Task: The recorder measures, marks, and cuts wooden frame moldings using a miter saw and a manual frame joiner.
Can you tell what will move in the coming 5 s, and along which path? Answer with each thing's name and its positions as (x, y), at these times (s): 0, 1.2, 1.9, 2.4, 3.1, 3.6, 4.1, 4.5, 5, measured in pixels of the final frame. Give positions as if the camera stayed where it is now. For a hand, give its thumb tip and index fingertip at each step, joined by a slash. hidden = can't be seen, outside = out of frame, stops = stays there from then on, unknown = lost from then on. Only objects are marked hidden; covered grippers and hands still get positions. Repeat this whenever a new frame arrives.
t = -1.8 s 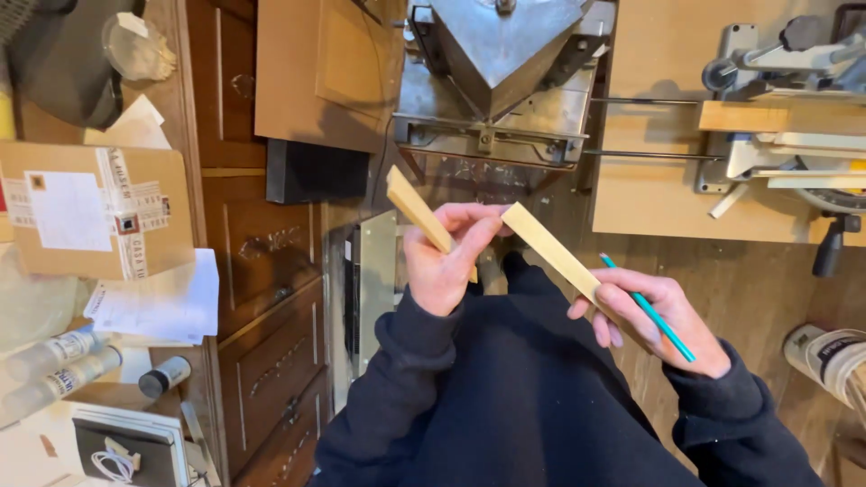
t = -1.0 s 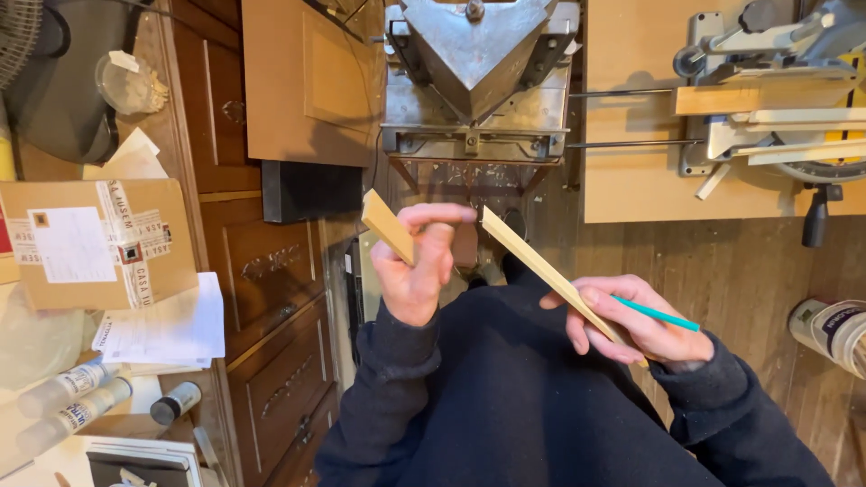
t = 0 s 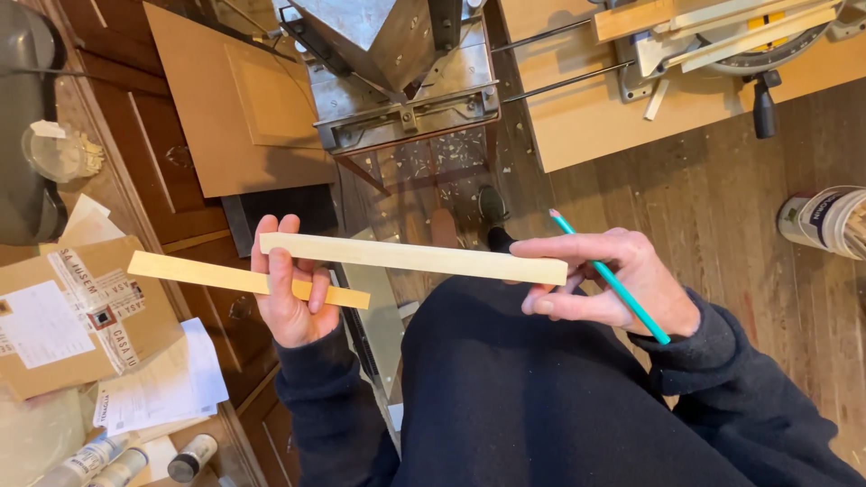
shorter wooden frame molding: (249, 280) (400, 243) (508, 104) (488, 126) (493, 124) (491, 125) (489, 122) (474, 126) (483, 122)
longer wooden frame molding: (413, 257) (431, 189) (497, 79) (479, 90) stops
teal pencil: (610, 277) (584, 183) (582, 66) (555, 65) stops
left hand: (273, 253)/(266, 222) (394, 204)/(408, 169) (499, 96)/(495, 63) (477, 113)/(471, 81) (482, 109)/(478, 85) (480, 107)/(474, 83) (480, 113)/(471, 88) (474, 110)/(462, 85) (474, 102)/(463, 83)
right hand: (538, 304)/(518, 249) (533, 197)/(525, 182) (555, 72)/(545, 59) (530, 73)/(522, 65) (528, 77)/(518, 68) (526, 75)/(516, 67) (529, 77)/(519, 69) (528, 81)/(520, 72) (524, 75)/(517, 69)

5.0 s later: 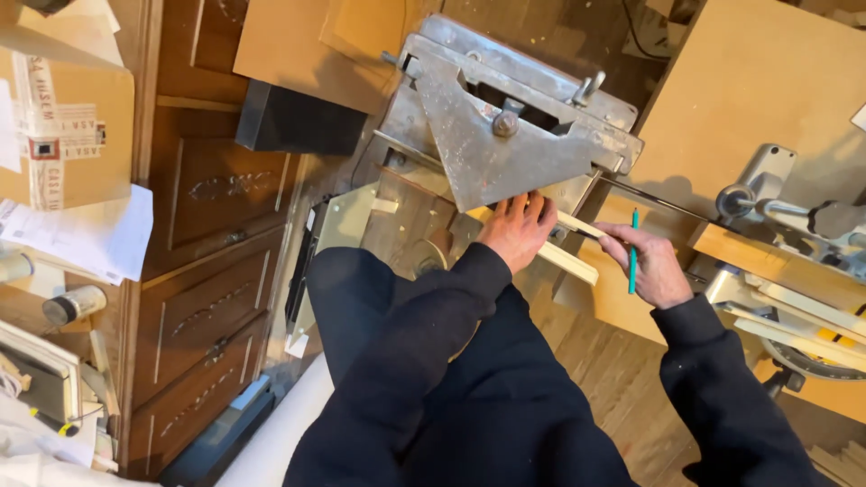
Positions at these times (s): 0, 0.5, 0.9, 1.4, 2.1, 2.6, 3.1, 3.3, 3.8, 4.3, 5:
shorter wooden frame molding: (533, 243) (532, 239) (532, 243) (528, 240) (530, 243) (558, 350) (381, 403) outside outside outside (254, 399)
longer wooden frame molding: (555, 215) (555, 207) (551, 210) (552, 212) (553, 218) (604, 247) (553, 378) (516, 414) outside (362, 463) (266, 391)
teal pencil: (633, 250) (632, 244) (631, 248) (632, 251) (635, 256) (704, 317) (673, 406) (643, 432) outside outside (386, 482)
left hand: (540, 218)/(544, 195) (538, 220)/(546, 194) (536, 222)/(543, 198) (534, 225)/(545, 196) (540, 226)/(547, 201) (554, 310)/(578, 280) (479, 421)/(473, 365) outside/(420, 466) outside outside (236, 396)/(290, 350)
right hand: (603, 237)/(602, 221) (605, 237)/(603, 222) (603, 238)/(600, 222) (602, 238)/(600, 223) (603, 242)/(600, 227) (659, 289)/(665, 268) (618, 376)/(625, 359) (595, 400)/(601, 385) (522, 453)/(535, 444) (489, 451)/(488, 436) (346, 441)/(353, 416)

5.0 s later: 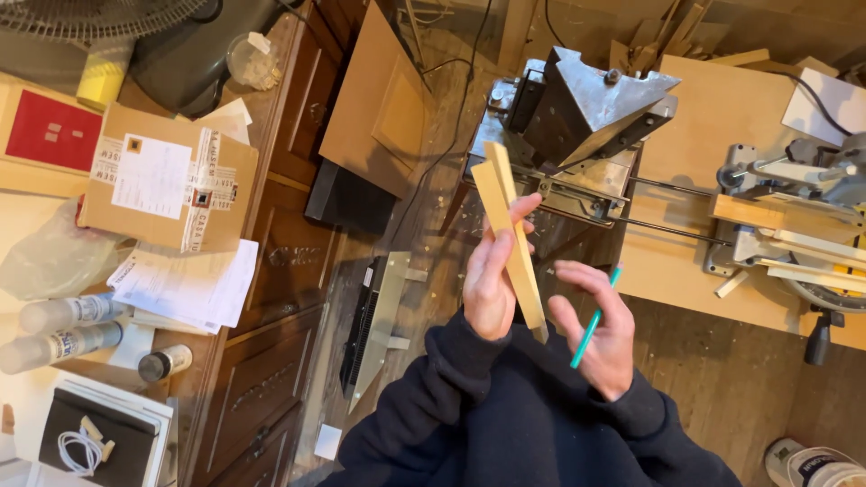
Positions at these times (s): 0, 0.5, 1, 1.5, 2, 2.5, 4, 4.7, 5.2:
shorter wooden frame molding: (506, 243) (515, 242) (658, 303) (584, 269) (573, 268) (580, 257) (566, 326) stops
longer wooden frame molding: (517, 233) (515, 215) (517, 263) (549, 267) (556, 264) (561, 255) (589, 331) stops
teal pencil: (595, 318) (577, 310) (676, 299) (643, 254) (624, 263) (641, 278) (684, 282) (706, 278) (727, 304)
left hand: (504, 232)/(529, 204) (524, 251)/(538, 217) (523, 245)/(498, 187) (552, 252)/(549, 219) (556, 265)/(543, 212) (594, 322)/(544, 221) (532, 333)/(591, 295) (520, 334)/(568, 295) (530, 333)/(569, 284)
right hand: (551, 302)/(557, 275) (530, 300)/(543, 275) (634, 274)/(620, 261) (574, 250)/(613, 250) (561, 241)/(587, 237) (570, 255)/(609, 250) (603, 291)/(611, 248) (595, 287)/(632, 233) (593, 295)/(655, 256)

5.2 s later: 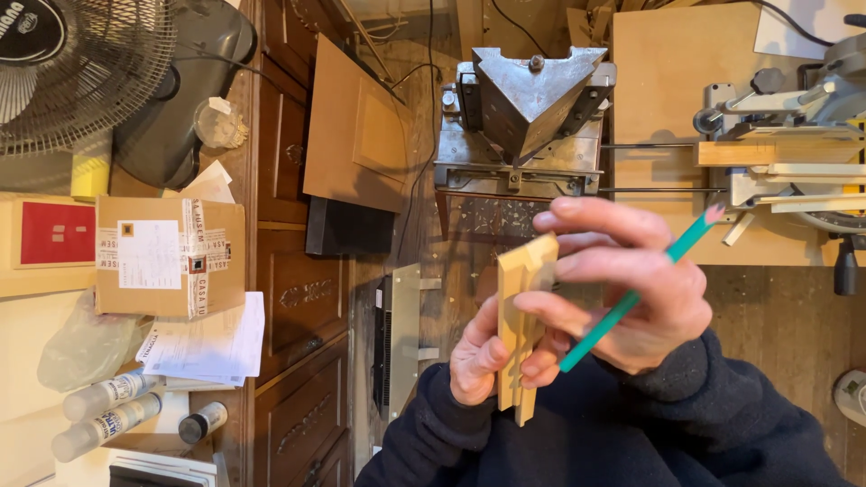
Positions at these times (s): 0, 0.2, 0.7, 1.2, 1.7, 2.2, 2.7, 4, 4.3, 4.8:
shorter wooden frame molding: (511, 329) (442, 266) (399, 263) (371, 321) (370, 321) (389, 314) (426, 326) (294, 248) (284, 251) (281, 249)
longer wooden frame molding: (534, 329) (470, 265) (425, 257) (398, 300) (394, 301) (403, 298) (450, 322) (336, 231) (327, 230) (325, 227)
teal pencil: (640, 289) (614, 285) (565, 356) (577, 360) (576, 364) (571, 369) (610, 353) (587, 356) (566, 351) (558, 346)
left hand: (489, 343)/(522, 284) (436, 279)/(451, 223) (389, 261)/(357, 203) (383, 347)/(301, 315) (372, 352)/(300, 307) (381, 349)/(324, 289) (444, 381)/(448, 320) (269, 259)/(212, 218) (269, 266)/(215, 227) (266, 269)/(219, 227)
right hand: (518, 303)/(561, 255) (540, 304)/(559, 262) (492, 347)/(506, 306) (507, 337)/(515, 307) (502, 337)/(512, 312) (500, 362)/(507, 327) (522, 357)/(526, 307) (541, 326)/(547, 306) (515, 321)/(528, 302) (503, 319)/(523, 302)

